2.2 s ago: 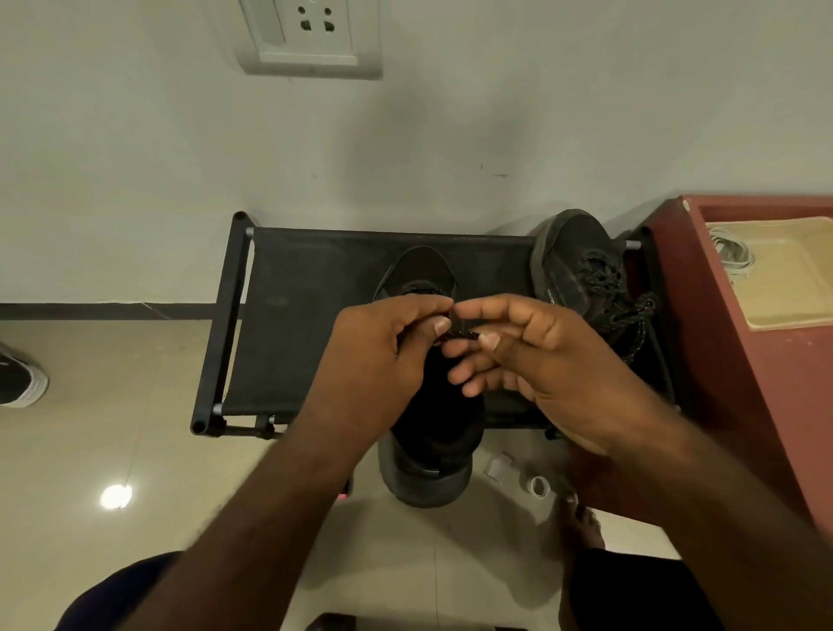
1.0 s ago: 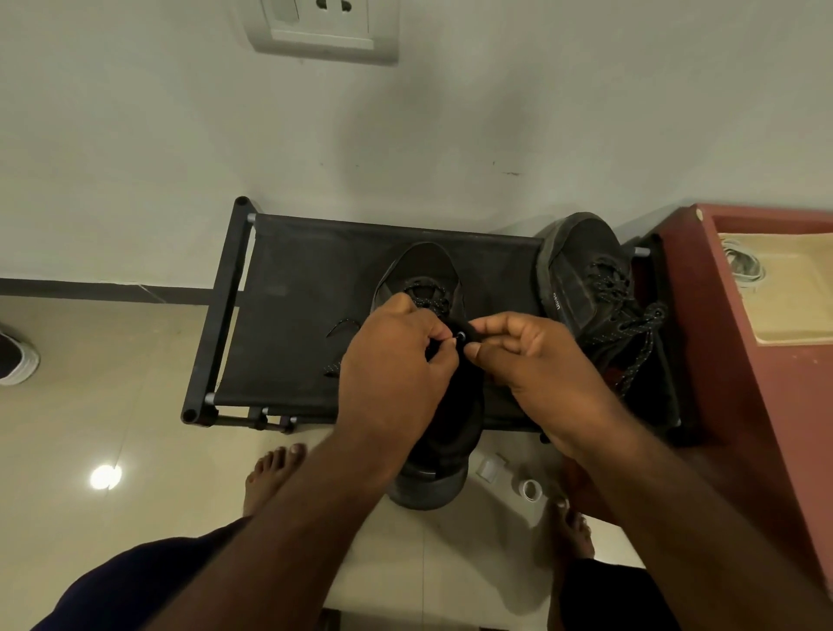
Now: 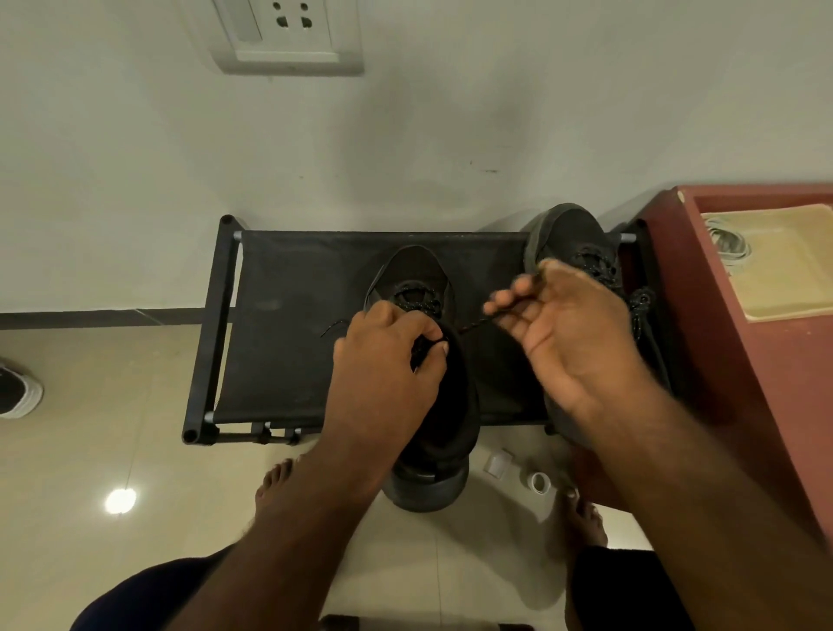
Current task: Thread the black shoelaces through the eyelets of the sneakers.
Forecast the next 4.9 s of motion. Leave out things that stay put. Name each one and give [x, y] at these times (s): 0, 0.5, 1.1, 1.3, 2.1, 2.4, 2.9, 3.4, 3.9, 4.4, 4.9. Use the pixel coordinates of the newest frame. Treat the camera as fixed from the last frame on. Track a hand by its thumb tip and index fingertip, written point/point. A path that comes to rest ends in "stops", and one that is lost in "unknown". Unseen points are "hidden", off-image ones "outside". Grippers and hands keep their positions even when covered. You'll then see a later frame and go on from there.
black speckled shoelace: [458, 323] [441, 317] [439, 321] [437, 325] [423, 312] [421, 312] [425, 306] [436, 295] [433, 312] [437, 315] [399, 315]
left hand: [444, 339]/[439, 329] [442, 346]/[441, 310] [430, 363]/[422, 308] [429, 357]/[416, 329] [416, 323]/[417, 354] [401, 319]/[398, 338] [396, 281]/[408, 277] [443, 336]/[443, 354] [449, 327]/[450, 320] [443, 335]/[448, 270] [262, 260]/[295, 268]
right hand: [543, 266]/[532, 260] [460, 334]/[466, 352] [469, 329]/[462, 344] [466, 349]/[465, 363] [444, 317]/[439, 349] [453, 315]/[453, 334] [476, 297]/[462, 307] [444, 316]/[445, 317] [447, 310]/[437, 313] [451, 324]/[450, 342] [465, 328]/[462, 337]

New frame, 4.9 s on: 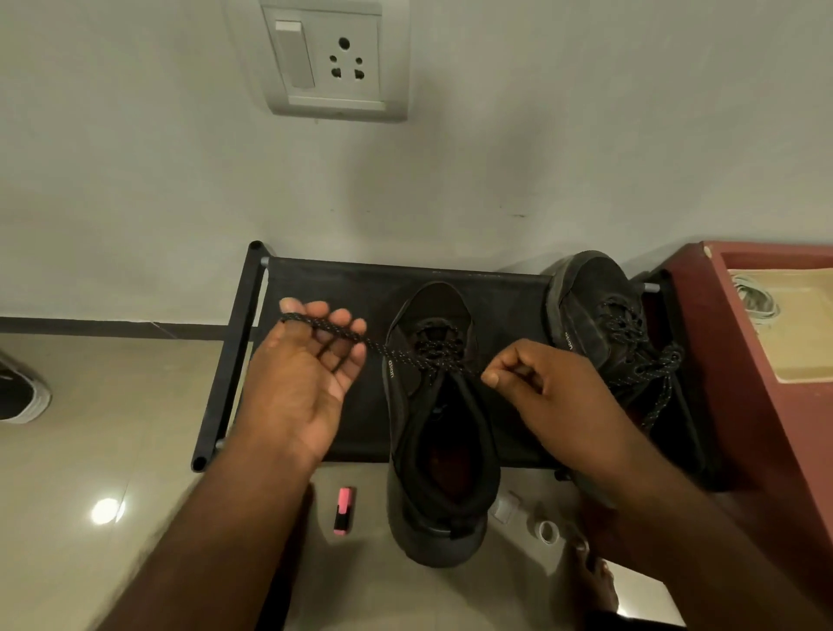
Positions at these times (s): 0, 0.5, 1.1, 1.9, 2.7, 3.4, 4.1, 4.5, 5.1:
black speckled shoelace: [424, 356] [445, 355] [444, 360] [442, 338] [439, 337] [454, 334] [445, 351] [455, 350] [460, 351]
left hand: [293, 293]/[325, 303] [375, 361]/[382, 303] [415, 356]/[410, 371] [442, 334]/[437, 319] [424, 342]/[426, 349] [453, 363]/[463, 359] [444, 355]/[458, 342] [493, 388]/[461, 352] [472, 377]/[463, 368]
right hand: [489, 373]/[486, 382] [482, 370]/[465, 356] [486, 370]/[489, 386] [460, 347]/[440, 338] [460, 346]/[448, 353] [469, 354]/[454, 347] [458, 371]/[456, 388] [474, 352]/[471, 381] [468, 339]/[461, 365]

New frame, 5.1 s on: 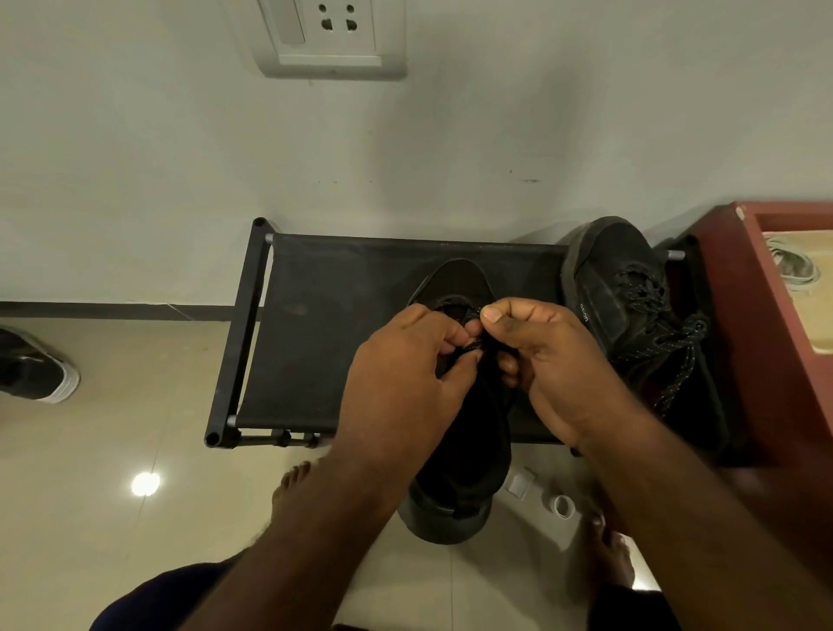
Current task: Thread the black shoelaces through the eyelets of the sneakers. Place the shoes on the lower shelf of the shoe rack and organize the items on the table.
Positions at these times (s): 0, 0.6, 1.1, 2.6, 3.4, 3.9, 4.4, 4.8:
black sneaker (left of pair): [454, 402] [454, 402] [454, 402] [484, 412] outside [464, 571] [451, 440] [449, 444]
black sneaker (right of pair): [643, 324] [643, 324] [643, 324] [672, 457] outside outside [521, 453] [521, 455]
black speckled shoelace: [469, 325] [460, 328] [453, 346] [449, 470] [449, 470] [449, 470] hidden hidden
left hand: [479, 351]/[470, 342] [456, 323]/[451, 322] [391, 352]/[411, 327] [496, 547]/[480, 499] outside outside [466, 480]/[466, 464] [449, 438]/[432, 450]
right hand: [474, 311]/[467, 337] [476, 316]/[467, 342] [501, 352]/[485, 339] [606, 537]/[610, 533] outside outside [506, 488]/[506, 483] [520, 452]/[545, 448]

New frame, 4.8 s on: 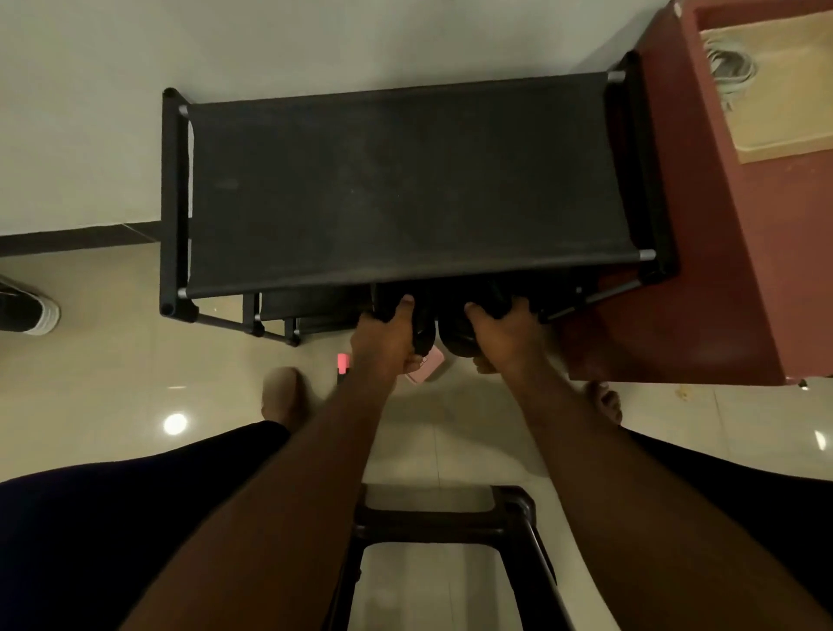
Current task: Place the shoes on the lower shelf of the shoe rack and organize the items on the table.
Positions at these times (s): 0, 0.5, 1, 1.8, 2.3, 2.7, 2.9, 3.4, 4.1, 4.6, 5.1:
pink highlighter: [342, 368] [342, 368] [342, 368] [355, 368] [388, 393] [490, 410] [618, 326] [769, 94] [705, 101] outside [780, 72]
small pink case: [426, 364] [426, 364] [426, 364] [413, 376] [433, 380] [521, 357] [732, 279] outside [760, 112] [817, 93] [812, 98]
left hand: [403, 298]/[392, 315] [398, 290]/[391, 293] [373, 379]/[370, 390] [336, 379]/[292, 370] [396, 403]/[387, 385] [513, 419]/[500, 373] [674, 348]/[641, 296] [796, 97]/[791, 41] [733, 103]/[706, 61] outside [779, 125]/[759, 87]
right hand: [471, 302]/[498, 301] [463, 285]/[476, 284] [472, 363]/[472, 375] [399, 378]/[425, 346] [411, 407]/[448, 368] [513, 413]/[525, 351] [704, 352]/[732, 255] outside [787, 66]/[827, 51] outside [770, 71]/[789, 77]

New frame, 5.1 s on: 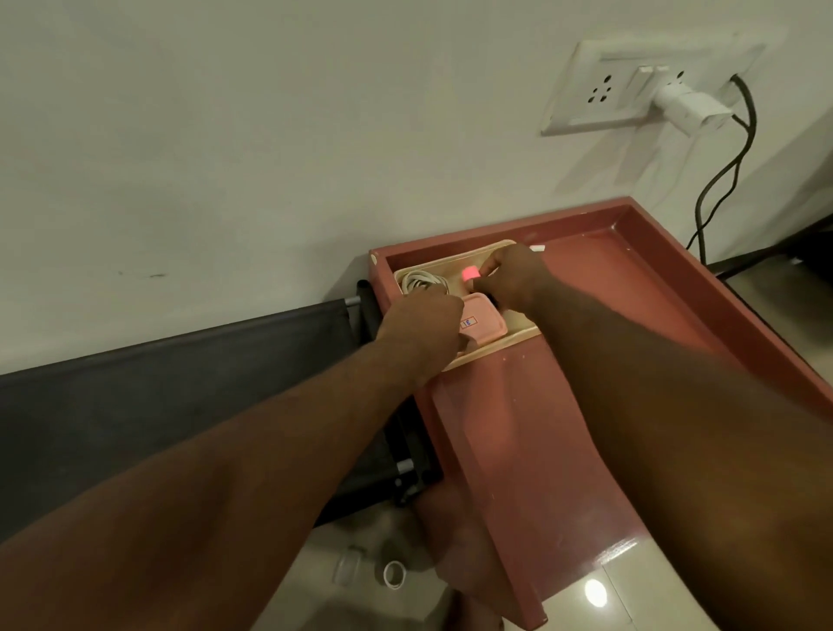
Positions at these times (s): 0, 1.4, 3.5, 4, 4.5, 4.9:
small clear plastic box: [349, 566] hidden hidden hidden hidden [506, 271]
left hand: [473, 335]/[455, 304] outside unknown
right hand: [466, 286]/[484, 287] outside unknown

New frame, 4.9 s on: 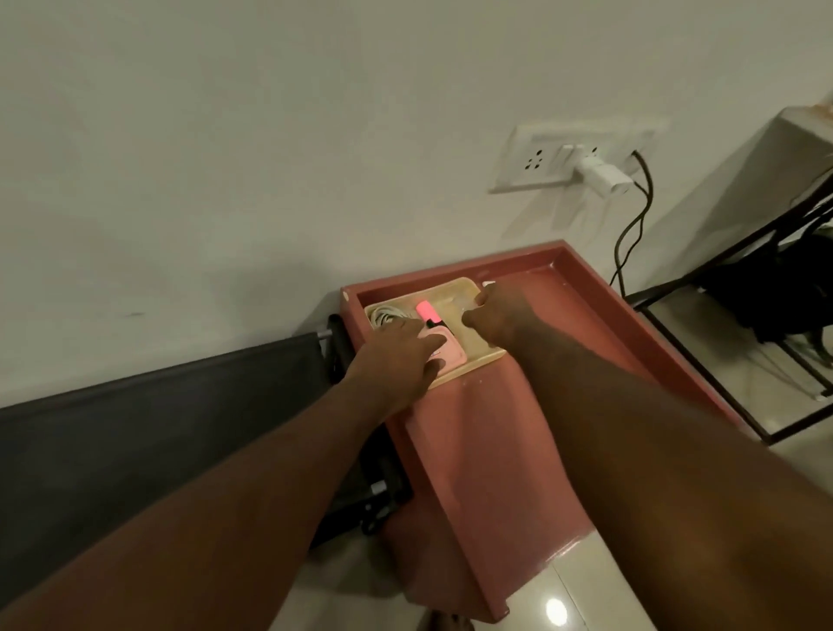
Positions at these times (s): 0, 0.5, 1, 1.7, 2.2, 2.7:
small white tape roll: hidden hidden [476, 340] [484, 380] [499, 455] hidden
left hand: [440, 359]/[440, 337] [440, 356]/[436, 342] [442, 361]/[437, 340] [427, 383]/[414, 343] [93, 579]/[76, 475] unknown
right hand: [468, 319]/[476, 313] [445, 315]/[461, 306] [470, 341]/[479, 331] [471, 330]/[479, 341] [108, 533]/[225, 455] unknown

